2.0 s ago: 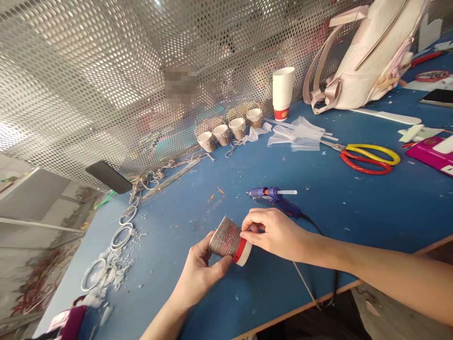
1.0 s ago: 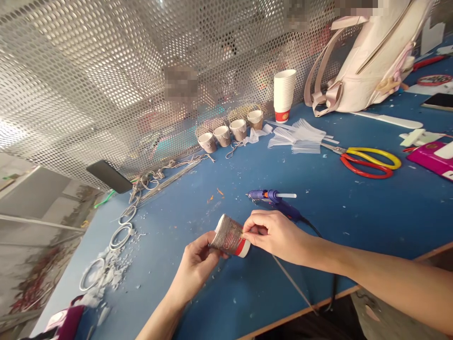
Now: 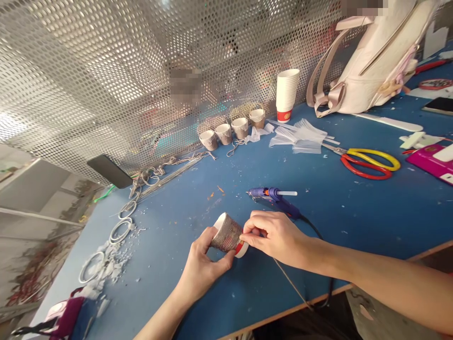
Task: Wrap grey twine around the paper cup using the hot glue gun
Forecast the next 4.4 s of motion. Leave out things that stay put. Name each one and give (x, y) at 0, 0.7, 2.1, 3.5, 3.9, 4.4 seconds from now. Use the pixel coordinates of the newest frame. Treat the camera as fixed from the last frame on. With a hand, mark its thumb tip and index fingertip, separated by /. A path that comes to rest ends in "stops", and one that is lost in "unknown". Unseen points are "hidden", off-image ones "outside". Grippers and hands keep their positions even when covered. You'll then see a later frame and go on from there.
twine-wrapped paper cup with red band: (229, 236) (223, 228) (218, 224) stops
blue hot glue gun: (272, 196) (273, 195) (264, 237) (266, 233) (268, 233) (270, 228)
grey twine strand: (290, 280) (270, 275) (266, 273) stops
left hand: (230, 249)/(227, 248) (223, 242)/(222, 239) (219, 236)/(218, 237) (220, 239)/(220, 234) stops
right hand: (243, 235)/(248, 241) (273, 203)/(281, 199) (255, 243)/(267, 240) (258, 242)/(269, 240) (258, 239)/(276, 240) (260, 237)/(279, 240)

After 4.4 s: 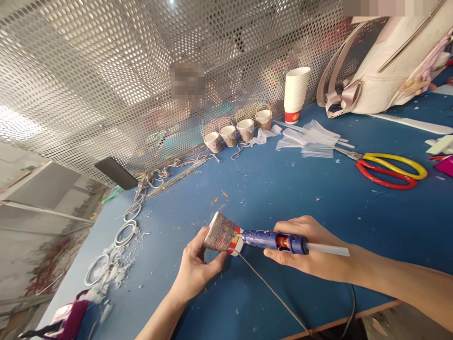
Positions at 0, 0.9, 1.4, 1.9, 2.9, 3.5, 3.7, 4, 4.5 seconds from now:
twine-wrapped paper cup with red band: (224, 234) (224, 236) (224, 234) (222, 236) (219, 238) (231, 246) stops
blue hot glue gun: (278, 243) (278, 233) (275, 249) (279, 206) (279, 199) stops
grey twine strand: (273, 291) (272, 292) (272, 291) (270, 294) (295, 306) (314, 311) (313, 310) (313, 308) (312, 303)
left hand: (224, 251)/(225, 243) (224, 252)/(225, 244) (225, 250)/(226, 240) (223, 251)/(223, 246) (223, 253)/(222, 258) (233, 261)/(233, 257) (232, 261)/(234, 255) (229, 262)/(231, 257) (216, 255)/(225, 258)
right hand: (267, 251)/(288, 255) (268, 244)/(281, 254) (264, 258)/(283, 260) (269, 223)/(278, 225) (244, 265)/(244, 256) (247, 245)/(250, 252) (247, 246)/(250, 254) (249, 243)/(249, 249) (248, 242)/(250, 248)

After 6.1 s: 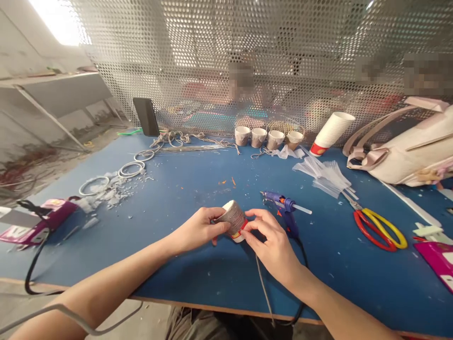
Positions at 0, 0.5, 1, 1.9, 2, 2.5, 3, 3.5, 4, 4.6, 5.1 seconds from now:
twine-wrapped paper cup with red band: (233, 220) (233, 224) (235, 226) (231, 218) (230, 216) (230, 212) (228, 208) (230, 208) (230, 209) (230, 212) (230, 214)
blue hot glue gun: (284, 204) (284, 204) (284, 204) (284, 204) (284, 204) (282, 204) (281, 222) (273, 240) (277, 236) (281, 235) (285, 230)
grey twine strand: (263, 282) (260, 280) (261, 281) (245, 279) (252, 271) (249, 269) (245, 260) (246, 262) (246, 264) stops
left hand: (230, 225)/(237, 230) (231, 228)/(233, 233) (231, 243)/(233, 235) (232, 232)/(233, 228) (230, 230)/(232, 225) (231, 225)/(233, 219) (230, 221)/(231, 215) (232, 221)/(231, 216) (231, 222)/(233, 216) (230, 225)/(232, 219) (230, 227)/(233, 220)
right hand: (245, 230)/(244, 239) (247, 228)/(246, 235) (248, 227)/(248, 232) (247, 246)/(244, 244) (263, 255)/(257, 251) (278, 217)/(278, 211) (274, 228)/(273, 232) (263, 243)/(267, 246) (267, 242)/(272, 247) (274, 240)/(272, 244) (275, 238)/(277, 231)

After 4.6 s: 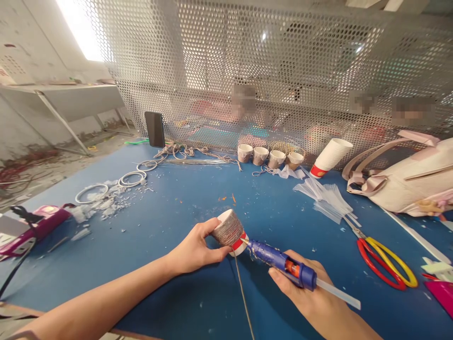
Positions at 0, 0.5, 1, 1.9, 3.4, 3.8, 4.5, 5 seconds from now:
twine-wrapped paper cup with red band: (230, 232) (230, 234) (231, 235) (228, 233) (230, 244) stops
blue hot glue gun: (285, 264) (287, 257) (287, 259) (281, 225) stops
grey twine strand: (243, 297) (242, 298) (242, 298) (244, 300) (276, 330) stops
left hand: (229, 247)/(231, 240) (229, 249)/(232, 242) (229, 250)/(232, 243) (229, 247)/(232, 240) (230, 259)/(234, 254) stops
right hand: (276, 269)/(273, 272) (277, 266)/(279, 257) (278, 265)/(282, 260) (297, 242)/(307, 246) (249, 250)/(245, 258) stops

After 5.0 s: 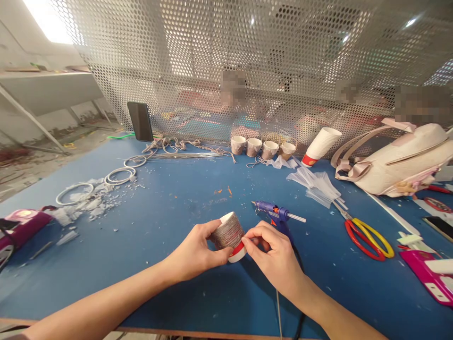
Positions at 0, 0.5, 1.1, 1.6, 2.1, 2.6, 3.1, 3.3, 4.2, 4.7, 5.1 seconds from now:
twine-wrapped paper cup with red band: (228, 236) (229, 238) (232, 237) (230, 234) (231, 237) (231, 239) (231, 239) (232, 238) (238, 230) (232, 225) (232, 225)
grey twine strand: (278, 306) (279, 305) (277, 299) (281, 315) (279, 307) (279, 306) (278, 304) (278, 302) (278, 302) (284, 315) (284, 320)
left hand: (229, 249)/(231, 246) (228, 249)/(229, 246) (230, 253)/(233, 246) (233, 250)/(233, 245) (232, 253)/(233, 248) (230, 254)/(233, 250) (231, 253)/(233, 249) (231, 254)/(232, 249) (224, 233)/(231, 231) (228, 241)/(229, 237) (227, 244)/(225, 242)
right hand: (247, 237)/(245, 245) (249, 238)/(248, 247) (249, 238)/(250, 246) (251, 246)/(247, 257) (251, 241)/(249, 252) (251, 240)/(250, 251) (250, 240)/(250, 248) (249, 240)/(250, 246) (245, 237)/(246, 228) (253, 241)/(247, 238) (249, 241)/(245, 246)

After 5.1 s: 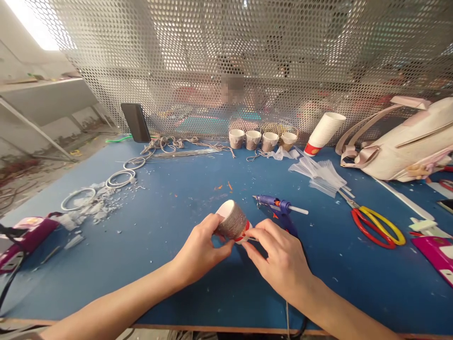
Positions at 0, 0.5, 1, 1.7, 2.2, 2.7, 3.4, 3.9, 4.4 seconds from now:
twine-wrapped paper cup with red band: (232, 221) (235, 226) (235, 228) (234, 228) (232, 226) (225, 214) stops
blue hot glue gun: (278, 205) (278, 205) (278, 205) (278, 205) (278, 205) (278, 205) (280, 209) (272, 238) (268, 248)
grey twine strand: (287, 314) (283, 313) (284, 309) (285, 311) (285, 310) (242, 280) (244, 269) stops
left hand: (229, 240)/(226, 238) (231, 245)/(234, 235) (232, 246)/(235, 234) (232, 246)/(228, 241) (232, 242)/(226, 239) (225, 229)/(220, 225) stops
right hand: (249, 237)/(246, 241) (246, 240)/(239, 248) (249, 236)/(246, 247) (250, 239)/(250, 248) (251, 236)/(249, 244) (308, 261)/(317, 276) (272, 219)/(271, 228) (265, 247)/(267, 249) (266, 254)/(268, 253)

